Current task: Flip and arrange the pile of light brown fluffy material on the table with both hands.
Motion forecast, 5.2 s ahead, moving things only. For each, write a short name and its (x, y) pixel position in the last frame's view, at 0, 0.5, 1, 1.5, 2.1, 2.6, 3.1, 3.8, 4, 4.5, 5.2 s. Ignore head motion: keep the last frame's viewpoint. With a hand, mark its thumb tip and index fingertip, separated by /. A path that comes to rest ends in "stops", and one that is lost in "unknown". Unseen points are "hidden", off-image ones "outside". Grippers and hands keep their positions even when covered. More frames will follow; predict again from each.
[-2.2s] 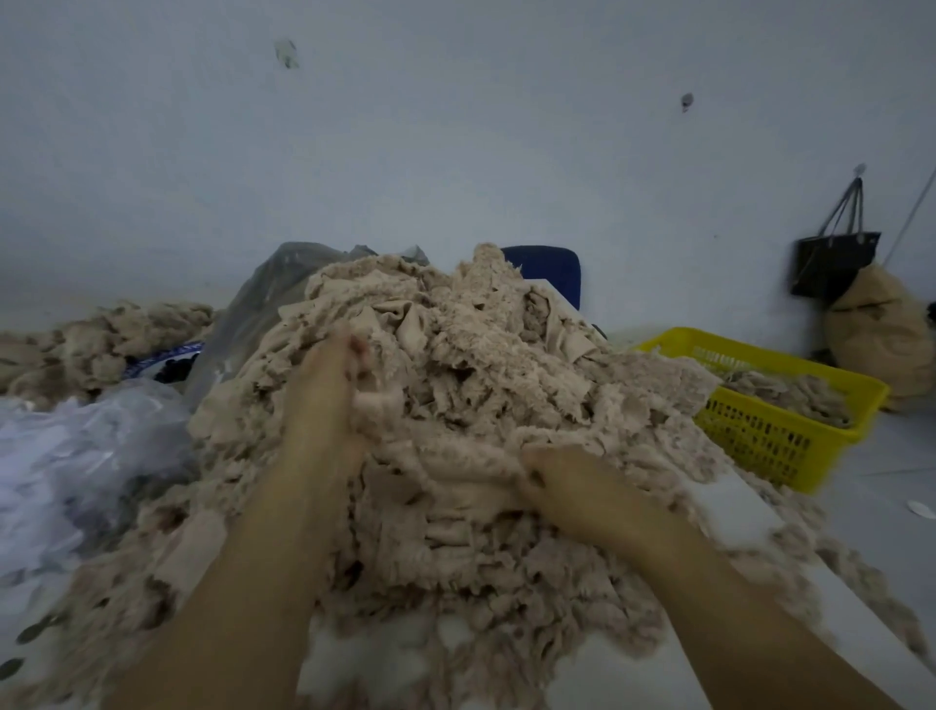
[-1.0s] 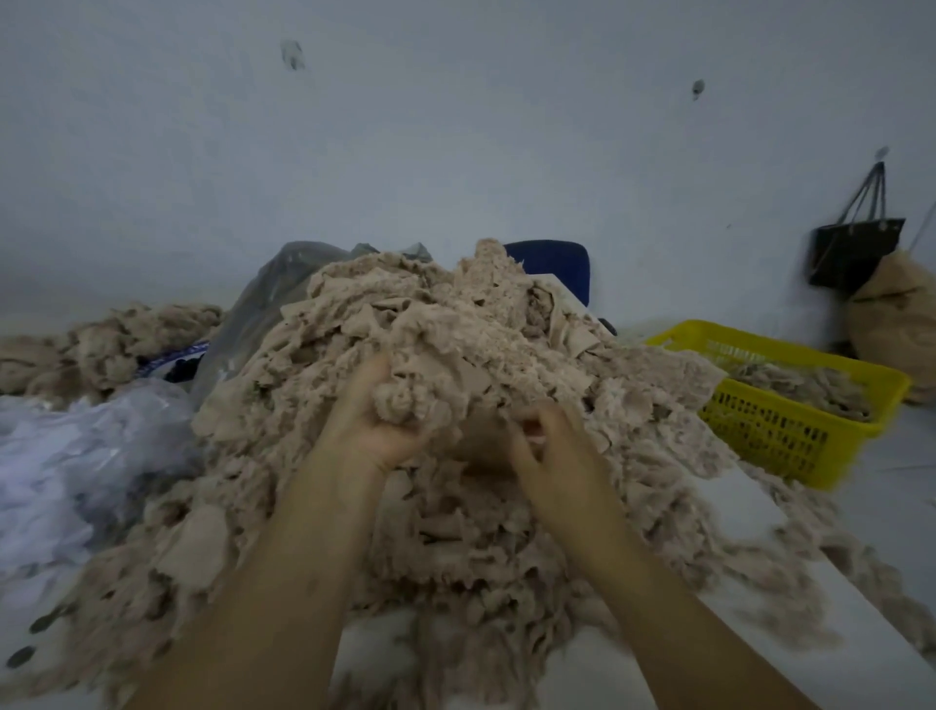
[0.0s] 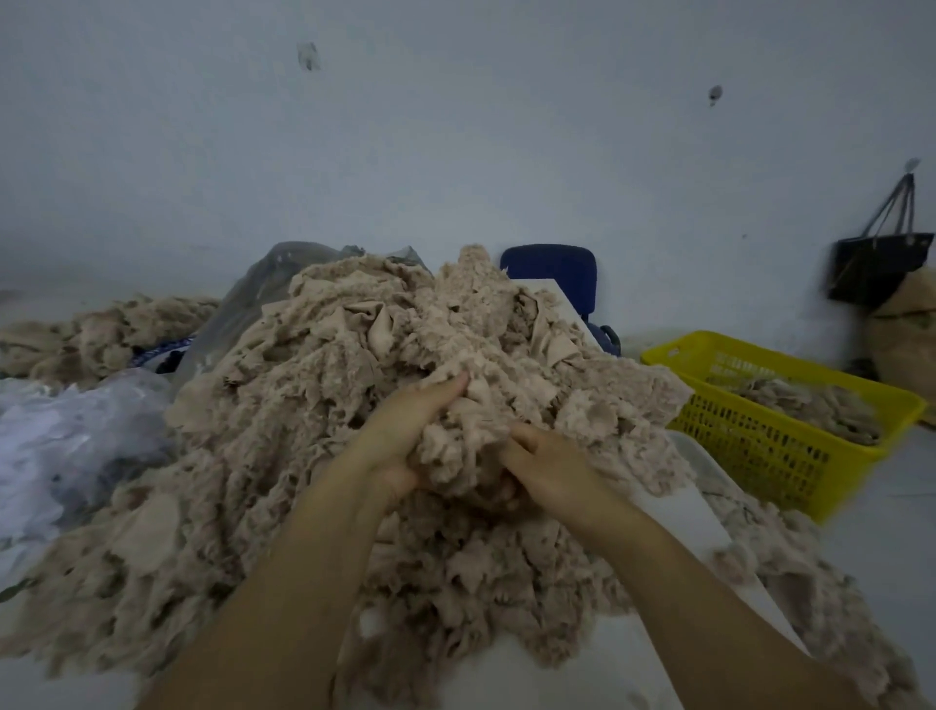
light brown fluffy fabric clump: (468, 432) (388, 385) (588, 368) hidden hidden hidden hidden hidden hidden hidden hidden
light brown fabric scrap: hidden hidden (474, 475) (443, 442) (435, 373) (383, 345) (372, 331) (385, 325) (406, 311) (534, 352) hidden
left hand: (478, 378)/(493, 393) (380, 342)/(408, 361) (435, 408)/(452, 417) (413, 404)/(422, 428) (431, 362)/(442, 383) (392, 325)/(407, 347) (382, 285)/(387, 275) (382, 255)/(381, 261) (397, 273)/(422, 293) (384, 447)/(382, 462) (483, 403)/(489, 419)
right hand: (480, 424)/(484, 462) (444, 388)/(441, 390) (591, 372)/(578, 377) (482, 410)/(488, 446) (430, 369)/(430, 391) (367, 413)/(371, 386) (369, 408)/(360, 415) (368, 427)/(376, 447) (400, 368)/(386, 399) (574, 302)/(523, 304) (480, 430)/(481, 415)

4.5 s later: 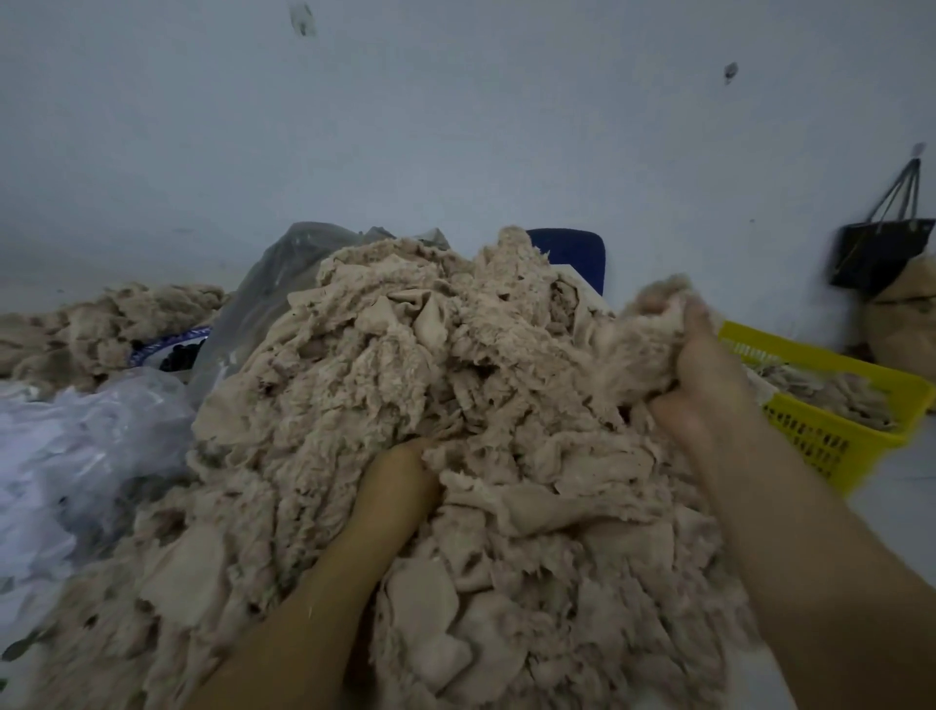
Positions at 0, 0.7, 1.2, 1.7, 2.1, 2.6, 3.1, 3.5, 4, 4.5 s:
ragged light brown fluffy fabric strip: hidden hidden (554, 456) (524, 425) (548, 456) (499, 441) (532, 455) (522, 454) (557, 450) (525, 452)
left hand: (447, 456)/(443, 472) (589, 409)/(606, 430) (543, 455)/(546, 475) (412, 406)/(433, 407) (573, 452)/(563, 471) (486, 401)/(499, 420) (533, 409)/(556, 436) (409, 395)/(422, 398) (611, 490)/(585, 415) (417, 396)/(410, 392)
right hand: (689, 290)/(638, 293) (580, 440)/(577, 421) (561, 464)/(562, 458) (643, 436)/(668, 416) (569, 461)/(553, 425) (572, 432)/(566, 429) (570, 436)/(539, 486) (704, 402)/(668, 458) (653, 374)/(629, 405) (693, 399)/(680, 440)

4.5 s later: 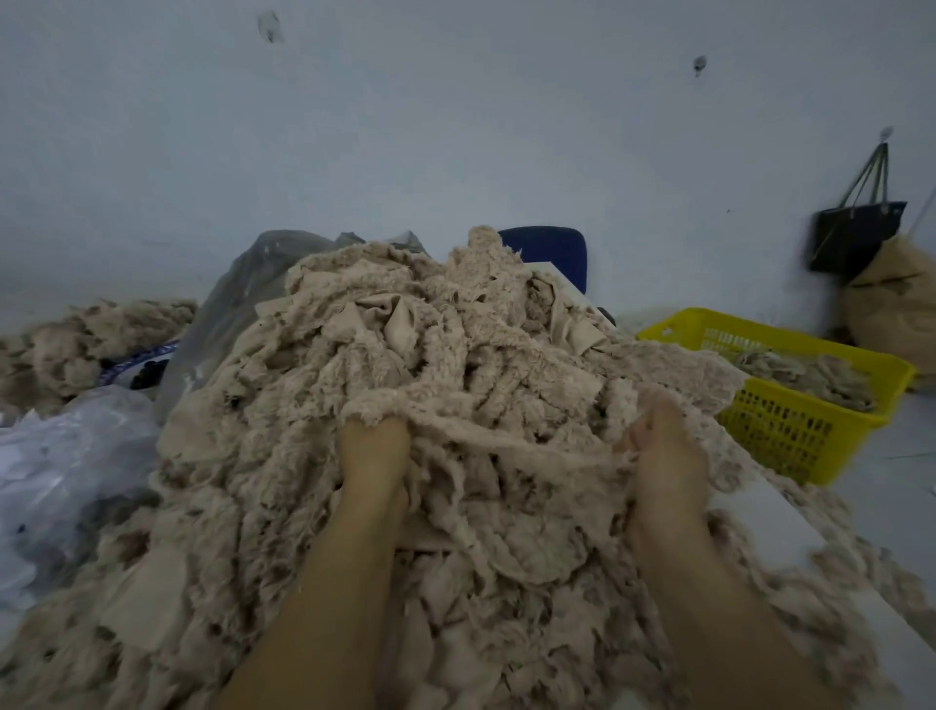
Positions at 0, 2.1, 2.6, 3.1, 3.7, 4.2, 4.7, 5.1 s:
ragged light brown fluffy fabric strip: (497, 454) (456, 436) (440, 406) (434, 390) (453, 391) (464, 392) (389, 375) (437, 390)
left hand: (388, 402)/(383, 398) (519, 382)/(542, 414) (421, 337)/(458, 338) (423, 359)/(462, 359) (438, 340)/(478, 354) (458, 331)/(492, 339) (352, 320)/(398, 313) (400, 337)/(440, 329)
right hand: (660, 392)/(647, 434) (521, 325)/(496, 349) (502, 397)/(498, 414) (450, 399)/(468, 435) (486, 409)/(486, 448) (470, 435)/(461, 451) (644, 416)/(638, 430) (514, 387)/(517, 441)

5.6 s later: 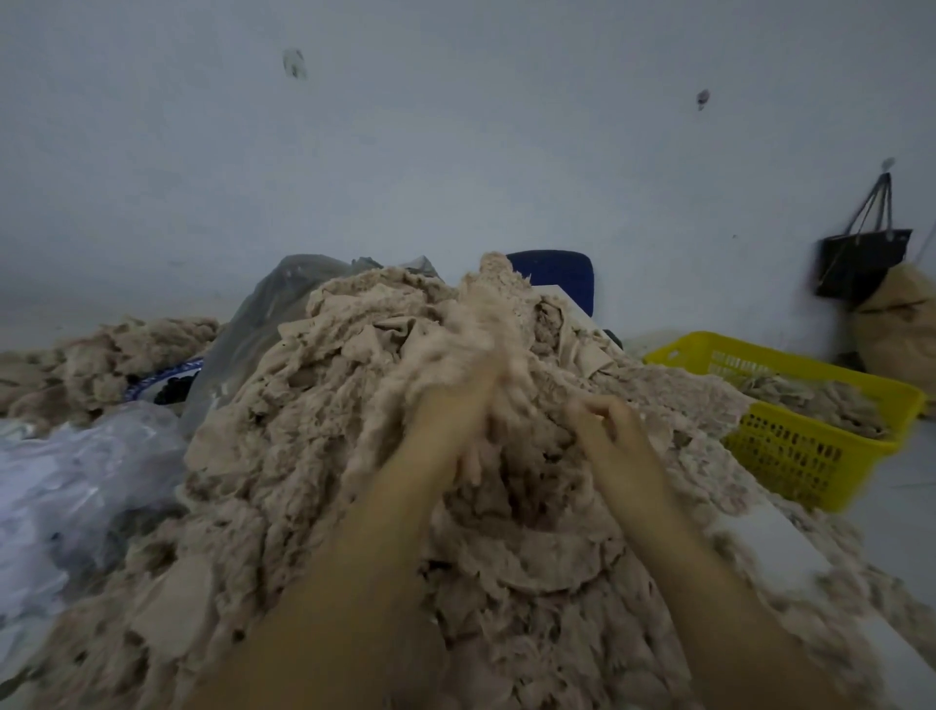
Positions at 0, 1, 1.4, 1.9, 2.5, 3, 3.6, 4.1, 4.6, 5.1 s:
small light brown fabric scrap: hidden hidden (457, 440) (514, 451) hidden hidden hidden hidden hidden hidden
large light brown fluffy fabric bunch: hidden hidden hidden hidden (596, 364) (596, 364) (599, 343) (512, 374) (522, 427) (505, 430)
left hand: (514, 350)/(500, 392) (506, 459)/(496, 444) (411, 382)/(433, 389) (486, 435)/(513, 439) (576, 389)/(560, 409) (586, 444)/(586, 431) (579, 338)/(603, 364) (411, 357)/(426, 358) (514, 433)/(501, 438) (407, 426)/(415, 418)
right hand: (555, 402)/(555, 408) (554, 439)/(550, 435) (537, 457)/(536, 478) (523, 436)/(502, 440) (637, 383)/(635, 401) (627, 393)/(649, 370) (571, 367)/(575, 391) (610, 358)/(599, 372) (546, 382)/(542, 388) (603, 415)/(608, 418)

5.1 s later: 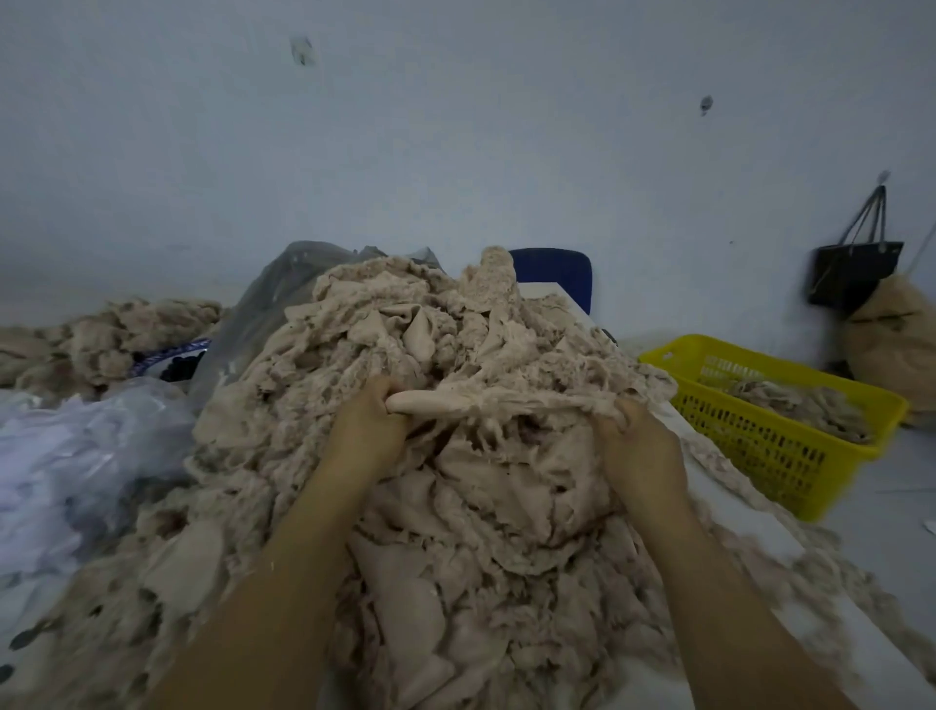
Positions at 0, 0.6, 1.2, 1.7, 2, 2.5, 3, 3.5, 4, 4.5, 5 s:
large light brown fluffy fabric bunch: (505, 417) (468, 427) (455, 451) (502, 454) (504, 445) (506, 431) (478, 428) (470, 433) (466, 421) (434, 415) (452, 416)
left hand: (411, 409)/(420, 401) (378, 346)/(421, 371) (307, 363)/(331, 367) (498, 452)/(492, 475) unknown
right hand: (599, 405)/(604, 409) (554, 400)/(580, 366) (576, 421)/(567, 422) (532, 383)/(515, 380) unknown

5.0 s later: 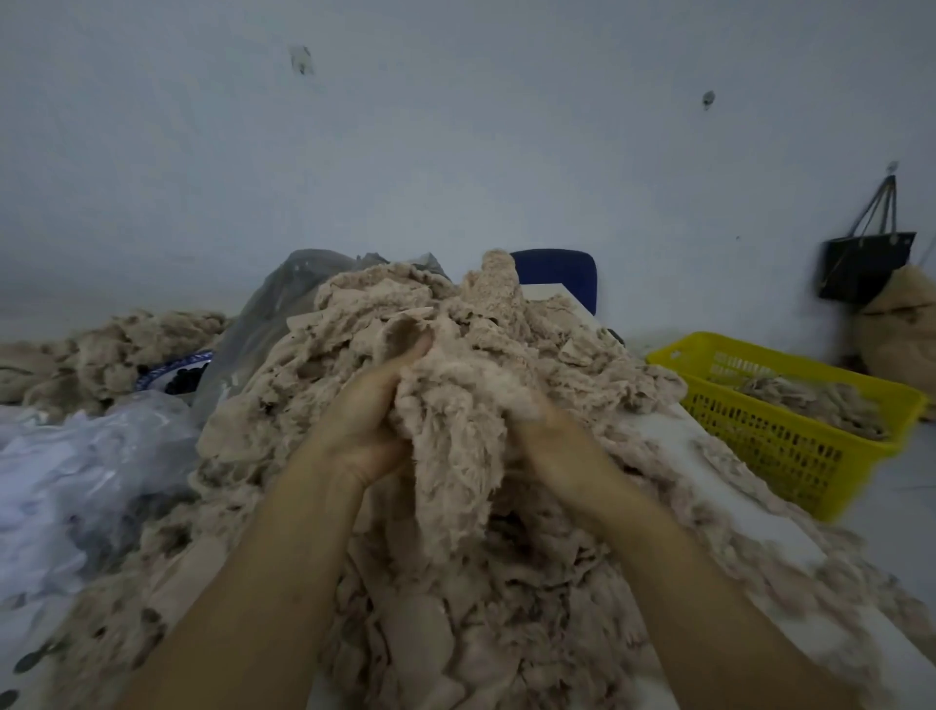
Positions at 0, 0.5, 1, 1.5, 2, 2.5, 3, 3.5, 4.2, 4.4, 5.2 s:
large light brown fluffy fabric bunch: (456, 425) (459, 419) (457, 379) (439, 392) (458, 392) (452, 406) (528, 446) (462, 405) (497, 413) (518, 411) (477, 339)
left hand: (439, 350)/(468, 361) (410, 345)/(437, 347) (461, 325)/(484, 329) (327, 334)/(343, 325) (384, 306)/(422, 330) (412, 346)/(435, 350) (530, 389)/(545, 386) (454, 336)/(470, 342) (530, 399)/(531, 398) (532, 397)/(534, 392) (458, 271)/(491, 275)
right hand: (484, 407)/(468, 387) (567, 369)/(567, 402) (462, 378)/(461, 349) (579, 414)/(576, 409) (571, 373)/(554, 366) (562, 394)/(567, 430) (515, 353)/(504, 373) (517, 364)/(497, 370) (560, 291)/(513, 310) (579, 285)/(544, 306) (443, 435)/(438, 438)

